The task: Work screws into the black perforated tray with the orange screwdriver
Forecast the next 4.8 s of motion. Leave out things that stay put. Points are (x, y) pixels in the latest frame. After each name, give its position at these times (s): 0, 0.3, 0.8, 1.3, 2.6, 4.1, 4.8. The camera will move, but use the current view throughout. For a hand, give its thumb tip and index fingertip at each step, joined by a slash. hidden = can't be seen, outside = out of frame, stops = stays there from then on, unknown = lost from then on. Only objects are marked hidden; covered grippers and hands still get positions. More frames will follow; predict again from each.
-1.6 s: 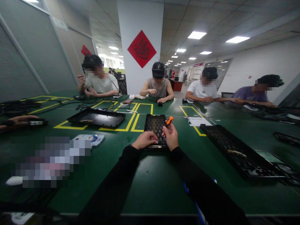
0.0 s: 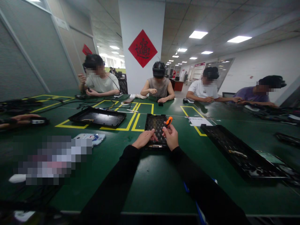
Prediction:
left hand: (154, 130)/(157, 140) (155, 130)/(157, 141) (155, 130)/(158, 141) (155, 130)/(158, 141) (158, 143)/(159, 141) stops

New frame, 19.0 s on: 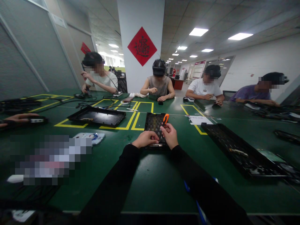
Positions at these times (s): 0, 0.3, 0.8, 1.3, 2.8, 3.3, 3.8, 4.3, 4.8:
orange and black screwdriver: (165, 124) (163, 123) (164, 123) (164, 123) (165, 123) (165, 124) (167, 123) (174, 126) (177, 125)
left hand: (158, 143)/(158, 140) (158, 143)/(158, 140) (158, 143)/(159, 139) (157, 143)/(158, 140) (158, 143)/(158, 140) (158, 143)/(158, 140) (158, 143)/(158, 140) (158, 143)/(158, 140) (158, 136)/(158, 138)
right hand: (162, 128)/(163, 124) (163, 127)/(163, 122) (164, 127)/(162, 122) (163, 127)/(163, 123) (163, 127)/(163, 124) (163, 127)/(164, 123) (165, 126)/(165, 123) (171, 126)/(173, 125) (173, 125)/(175, 124)

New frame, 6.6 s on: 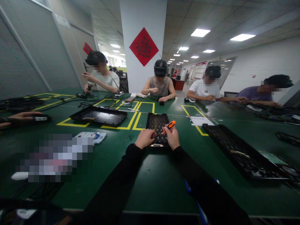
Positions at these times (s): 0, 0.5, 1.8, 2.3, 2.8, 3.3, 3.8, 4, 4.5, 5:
left hand: (155, 139)/(156, 136) (153, 137)/(156, 136) (156, 134)/(153, 133) (156, 134)/(151, 134) (156, 134)/(152, 134) (146, 127)/(144, 128) stops
right hand: (166, 127)/(166, 126) (168, 126)/(168, 125) (174, 125)/(173, 125) (174, 124)/(173, 125) (173, 124)/(172, 124) (172, 126)/(173, 128) (171, 127)/(171, 128) (171, 126)/(171, 128) (166, 128)/(169, 124) (166, 128)/(168, 122)

